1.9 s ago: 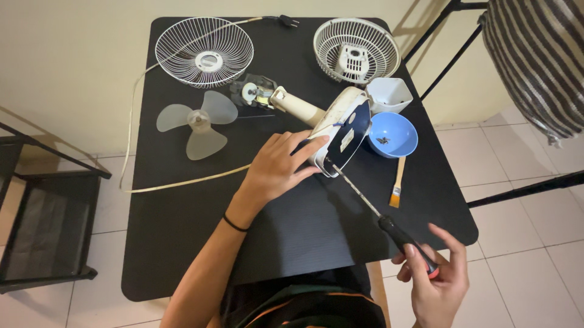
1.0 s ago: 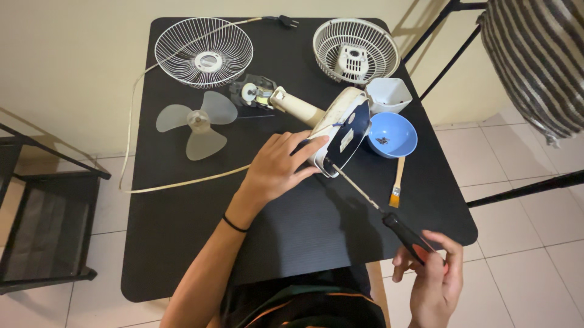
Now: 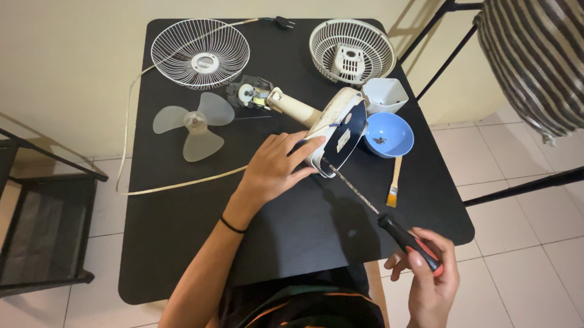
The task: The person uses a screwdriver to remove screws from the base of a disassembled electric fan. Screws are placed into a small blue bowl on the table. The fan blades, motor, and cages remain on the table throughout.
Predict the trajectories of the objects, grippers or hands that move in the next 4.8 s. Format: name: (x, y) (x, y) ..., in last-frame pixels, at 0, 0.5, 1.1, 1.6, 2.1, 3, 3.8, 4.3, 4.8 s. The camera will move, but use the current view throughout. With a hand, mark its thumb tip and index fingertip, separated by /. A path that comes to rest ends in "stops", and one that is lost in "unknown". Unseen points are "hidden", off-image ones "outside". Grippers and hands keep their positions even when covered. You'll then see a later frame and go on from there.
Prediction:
black and red screwdriver: (386, 221) (384, 225) (382, 225) (382, 223) (387, 217) (396, 203) (397, 196) stops
left hand: (314, 174)/(320, 137) (314, 174)/(320, 136) (314, 174)/(320, 137) (314, 173)/(320, 136) (314, 173)/(320, 136) (315, 171)/(321, 135) (318, 165)/(320, 134) (318, 166)/(320, 133) (318, 161)/(317, 134)
right hand: (413, 248)/(416, 231) (400, 252)/(415, 232) (395, 249)/(409, 227) (402, 247)/(419, 228) (399, 245)/(410, 232) (429, 228)/(443, 211) (407, 211)/(426, 202) (429, 207)/(419, 203) (405, 220)/(418, 205)

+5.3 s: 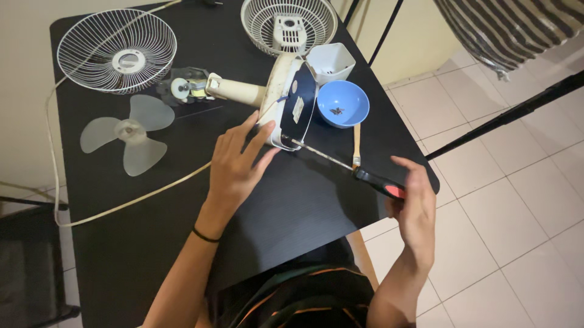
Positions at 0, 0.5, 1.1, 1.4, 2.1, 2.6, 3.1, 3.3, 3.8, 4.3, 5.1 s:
right hand: (414, 173)/(394, 161) (384, 186)/(401, 167) (403, 173)/(406, 160) (384, 183)/(391, 167) (419, 176)/(399, 154) (392, 183)/(404, 165) (373, 197)/(390, 177) (401, 185)/(395, 169) (398, 178)/(395, 166) (378, 191)/(399, 170) (396, 179)/(407, 163)

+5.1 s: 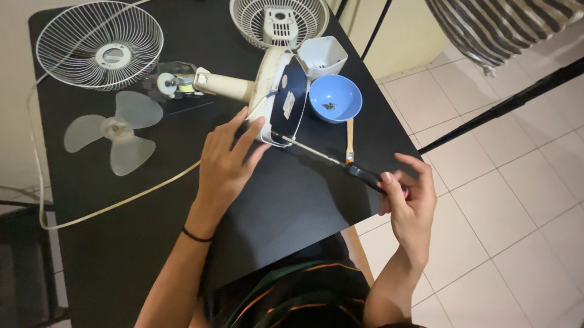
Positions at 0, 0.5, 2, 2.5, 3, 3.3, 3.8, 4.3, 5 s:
right hand: (387, 174)/(397, 159) (380, 181)/(390, 163) (393, 174)/(400, 158) (382, 184)/(392, 166) (399, 176)/(394, 172) (393, 184)/(395, 166) (397, 179)/(399, 167) (398, 174)/(392, 166) (391, 176)/(391, 167)

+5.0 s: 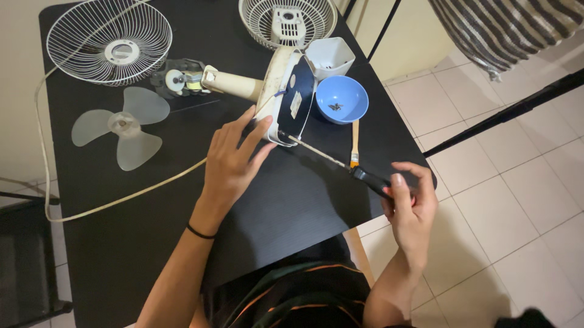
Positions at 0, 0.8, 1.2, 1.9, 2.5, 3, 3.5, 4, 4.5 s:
right hand: (397, 177)/(397, 168) (388, 179)/(399, 169) (388, 181)/(394, 171) (391, 176)/(385, 170) (389, 175)/(389, 167) (406, 169)/(385, 169) (384, 182)/(397, 167) (403, 173)/(393, 168) (387, 189)/(394, 171)

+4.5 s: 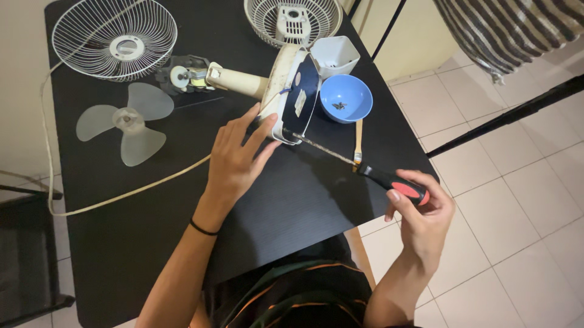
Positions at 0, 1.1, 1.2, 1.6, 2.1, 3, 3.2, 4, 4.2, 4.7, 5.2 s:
right hand: (392, 190)/(399, 173) (406, 177)/(391, 170) (404, 177)/(390, 170) (402, 177)/(388, 169) (400, 176)/(388, 169) (389, 183)/(392, 171) (386, 189)/(398, 171) (399, 184)/(399, 170) (410, 172)/(399, 170) (410, 177)/(404, 170) (406, 178)/(404, 166)

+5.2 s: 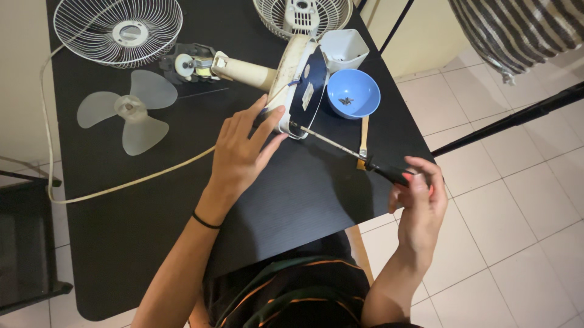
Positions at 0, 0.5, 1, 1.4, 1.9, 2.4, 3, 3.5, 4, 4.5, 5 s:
black and red screwdriver: (371, 164) (370, 166) (373, 166) (371, 165) (375, 163) (389, 161) (420, 154) (424, 153) (426, 152) (432, 138) (405, 139)
fan body with base and motor: (279, 82) (278, 83) (278, 82) (279, 83) (277, 82) (275, 82) (292, 73) (292, 73) (292, 73) (292, 73) (268, 99)
small metal screw: hidden hidden hidden hidden (300, 120) (315, 114) (355, 102) (361, 100) hidden hidden hidden
right hand: (411, 176)/(409, 164) (399, 183)/(398, 169) (406, 183)/(403, 172) (404, 182)/(402, 171) (410, 181)/(406, 170) (424, 178)/(419, 168) (458, 173)/(444, 164) (459, 171)/(446, 162) (459, 171)/(449, 163) (452, 165)/(439, 160) (403, 170)/(399, 150)

